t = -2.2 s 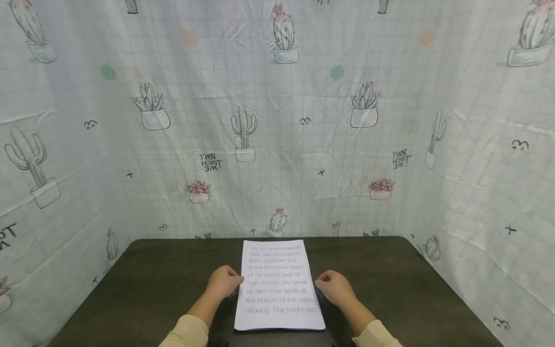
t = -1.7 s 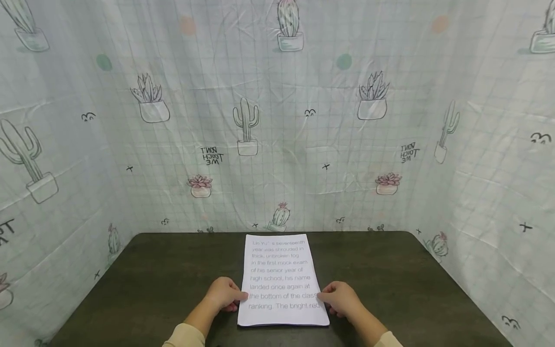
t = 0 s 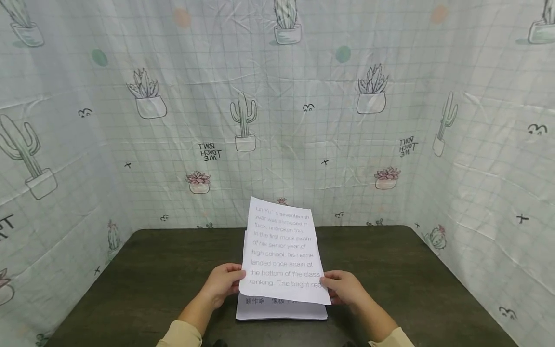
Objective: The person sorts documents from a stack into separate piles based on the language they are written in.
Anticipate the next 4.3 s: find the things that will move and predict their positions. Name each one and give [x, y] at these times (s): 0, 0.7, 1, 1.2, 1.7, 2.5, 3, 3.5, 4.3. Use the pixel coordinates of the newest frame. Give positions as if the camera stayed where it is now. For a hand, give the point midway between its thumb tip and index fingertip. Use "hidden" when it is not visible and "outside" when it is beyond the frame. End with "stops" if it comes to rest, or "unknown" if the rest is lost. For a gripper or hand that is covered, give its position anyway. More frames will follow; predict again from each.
white sheet with English text: [283, 250] [329, 244] [348, 247] [354, 252] [362, 259] [366, 267] stops
left hand: [257, 271] [302, 263] [320, 267] [329, 270] [340, 276] [345, 283] [348, 283] [346, 281] [290, 257]
right hand: [330, 277] [381, 268] [400, 270] [409, 273] [419, 278] [421, 283] [426, 285] unknown

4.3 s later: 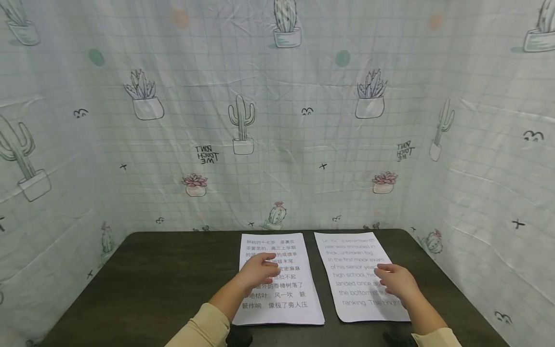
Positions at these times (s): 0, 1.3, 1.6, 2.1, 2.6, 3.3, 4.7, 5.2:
white sheet with Chinese text: [275, 276] [275, 276] [275, 276] [276, 276] [274, 274] [276, 268] [212, 272] [189, 279]
left hand: [287, 261] [242, 274] [246, 277] [249, 288] [248, 286] [249, 279] [181, 286] [156, 295]
right hand: [385, 267] [327, 274] [325, 279] [323, 286] [322, 288] [322, 283] [259, 285] [236, 292]

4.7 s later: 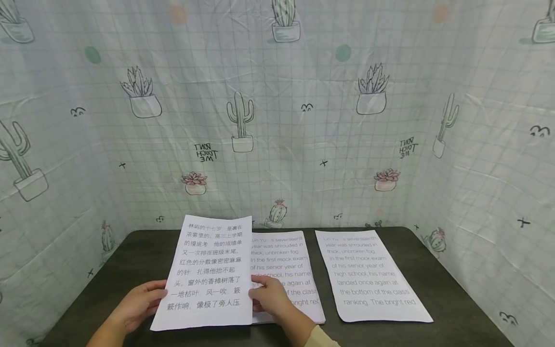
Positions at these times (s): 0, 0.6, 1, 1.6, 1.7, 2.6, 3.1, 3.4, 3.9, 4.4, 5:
white sheet with Chinese text: [212, 271] [189, 279] [181, 283] stops
left hand: [181, 286] [156, 294] [148, 299] [149, 296] [149, 295] [158, 284] [187, 277] [207, 276] [238, 278] [246, 276] [245, 281]
right hand: [259, 285] [235, 291] [228, 295] [227, 295] [226, 296] [235, 288] [251, 283] [263, 280] [287, 280] [309, 276] [325, 277]

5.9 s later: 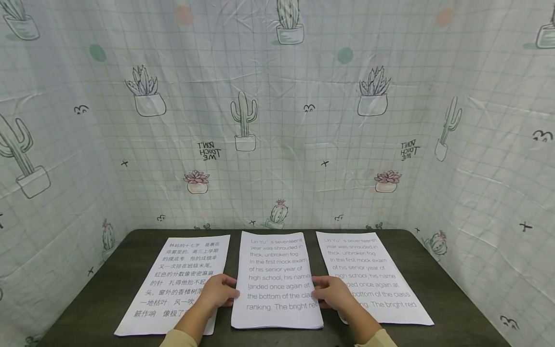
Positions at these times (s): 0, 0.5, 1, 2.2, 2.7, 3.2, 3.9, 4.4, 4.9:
white sheet with English text: [276, 277] [275, 275] [279, 269] [308, 259] [328, 259] [344, 262] [357, 269] [364, 273] [366, 276]
left hand: [247, 287] [246, 285] [248, 283] [281, 277] [299, 276] [316, 280] [330, 284] [338, 287] [342, 285]
right hand: [321, 286] [321, 286] [323, 281] [357, 274] [377, 275] [394, 279] [408, 281] [413, 286] [416, 286]

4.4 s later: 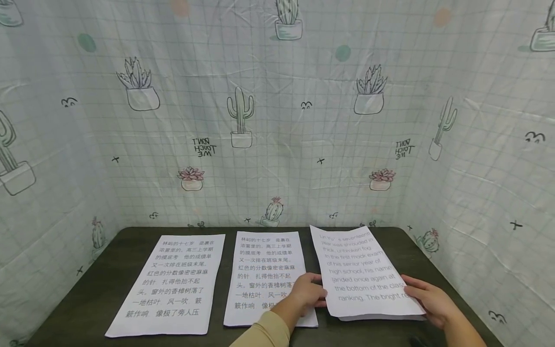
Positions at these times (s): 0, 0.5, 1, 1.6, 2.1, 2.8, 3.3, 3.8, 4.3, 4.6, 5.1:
white sheet with Chinese text: [269, 276] [269, 276] [269, 276] [269, 276] [269, 276] [269, 276] [269, 276] [269, 276] [285, 284] stops
left hand: [334, 284] [338, 283] [338, 281] [311, 265] [281, 261] [243, 264] [238, 268] [237, 277] [242, 287] stops
right hand: [407, 282] [409, 283] [415, 277] [396, 269] [369, 268] [340, 270] [328, 274] [322, 282] [320, 288] stops

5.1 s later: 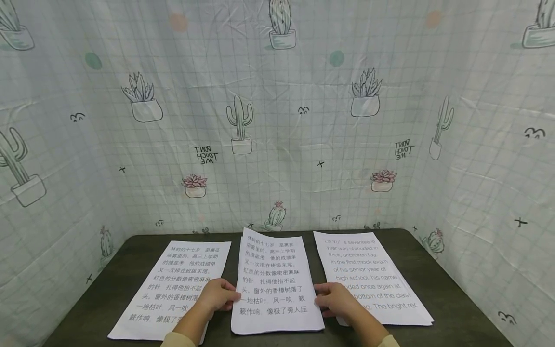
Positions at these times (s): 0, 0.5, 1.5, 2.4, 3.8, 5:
white sheet with Chinese text: [275, 280] [276, 279] [259, 259] [221, 264] [186, 286] [186, 288]
left hand: [248, 293] [250, 287] [233, 277] [191, 280] [151, 293] [159, 279]
right hand: [324, 293] [324, 292] [309, 277] [270, 281] [227, 298] [234, 292]

